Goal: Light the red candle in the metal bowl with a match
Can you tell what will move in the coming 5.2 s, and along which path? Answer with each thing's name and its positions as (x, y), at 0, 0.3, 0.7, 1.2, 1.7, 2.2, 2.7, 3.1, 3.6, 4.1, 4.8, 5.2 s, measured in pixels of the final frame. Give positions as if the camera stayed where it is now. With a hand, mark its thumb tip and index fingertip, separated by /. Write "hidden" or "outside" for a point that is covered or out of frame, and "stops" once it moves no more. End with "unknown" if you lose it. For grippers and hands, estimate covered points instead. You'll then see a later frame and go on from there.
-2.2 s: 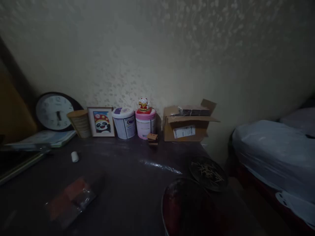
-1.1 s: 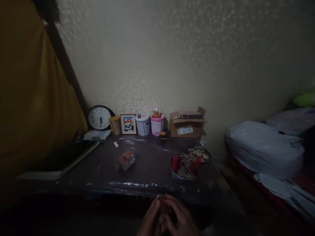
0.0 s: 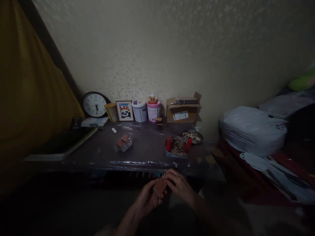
small brown matchbox: (160, 187) (159, 188) (158, 187) (158, 186) (160, 188) (161, 189) (160, 187) (159, 185) (159, 179) (160, 178) (163, 178) (164, 180)
left hand: (159, 179)/(166, 183) (159, 180)/(165, 186) (158, 181)/(163, 177) (157, 179)/(163, 175) (158, 180)/(164, 174) (159, 180)/(164, 175) (158, 180)/(163, 174) (157, 178)/(161, 172) (155, 174)/(159, 167) (156, 172)/(160, 167) (159, 172)/(163, 167) (160, 173)/(164, 170)
right hand: (166, 180)/(162, 182) (166, 182)/(164, 185) (168, 184)/(167, 185) (167, 180)/(166, 180) (169, 180)/(171, 181) (170, 173)/(170, 175) (170, 179)/(162, 180) (169, 180)/(160, 178) (163, 188)/(162, 172) (164, 185)/(163, 171) (167, 186)/(164, 171) (168, 186)/(166, 174)

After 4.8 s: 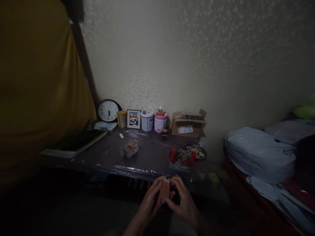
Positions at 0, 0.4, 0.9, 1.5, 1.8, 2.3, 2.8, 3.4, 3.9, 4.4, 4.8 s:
small brown matchbox: (165, 189) (166, 190) (168, 187) (167, 181) (168, 181) (168, 181) (166, 179) (158, 175) (156, 174) stops
wooden matchstick: hidden hidden hidden (174, 177) (171, 177) (171, 178) (169, 176) (176, 171) (181, 167) (180, 163) (179, 154)
left hand: (162, 182)/(166, 178) (163, 182)/(167, 180) (168, 191)/(168, 177) (160, 181)/(161, 175) (163, 181)/(164, 176) (162, 180)/(163, 177) (161, 179)/(162, 177) (154, 174)/(156, 173) (152, 173)/(154, 173) stops
right hand: (168, 197)/(167, 182) (170, 197)/(169, 185) (171, 195)/(171, 187) (179, 178)/(177, 177) (175, 180)/(172, 179) (175, 181)/(172, 180) (175, 179)/(170, 178) unknown

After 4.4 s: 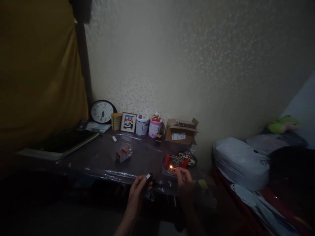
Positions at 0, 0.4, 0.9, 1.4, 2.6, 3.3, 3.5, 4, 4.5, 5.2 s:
small brown matchbox: (150, 178) (149, 177) (149, 176) (149, 177) (149, 177) (150, 178) (150, 179) (151, 180) (150, 181) (160, 191)
wooden matchstick: (174, 168) (173, 160) (171, 155) (171, 155) (172, 155) (203, 161) (221, 160) (199, 162) (189, 160) hidden
left hand: (146, 177)/(146, 178) (145, 177)/(146, 178) (145, 177)/(146, 178) (145, 177)/(145, 178) (145, 177)/(146, 178) (146, 178)/(146, 178) (146, 178)/(146, 179) (147, 178)/(147, 178) (147, 180)/(146, 180) (156, 191)/(154, 190)
right hand: (177, 170)/(177, 170) (176, 162)/(177, 163) (175, 158)/(175, 159) (174, 158)/(174, 159) (174, 158)/(175, 158) (214, 162)/(214, 166) (221, 164)/(215, 165) (206, 163)/(206, 164) (190, 159)/(190, 162) (162, 191)/(160, 189)

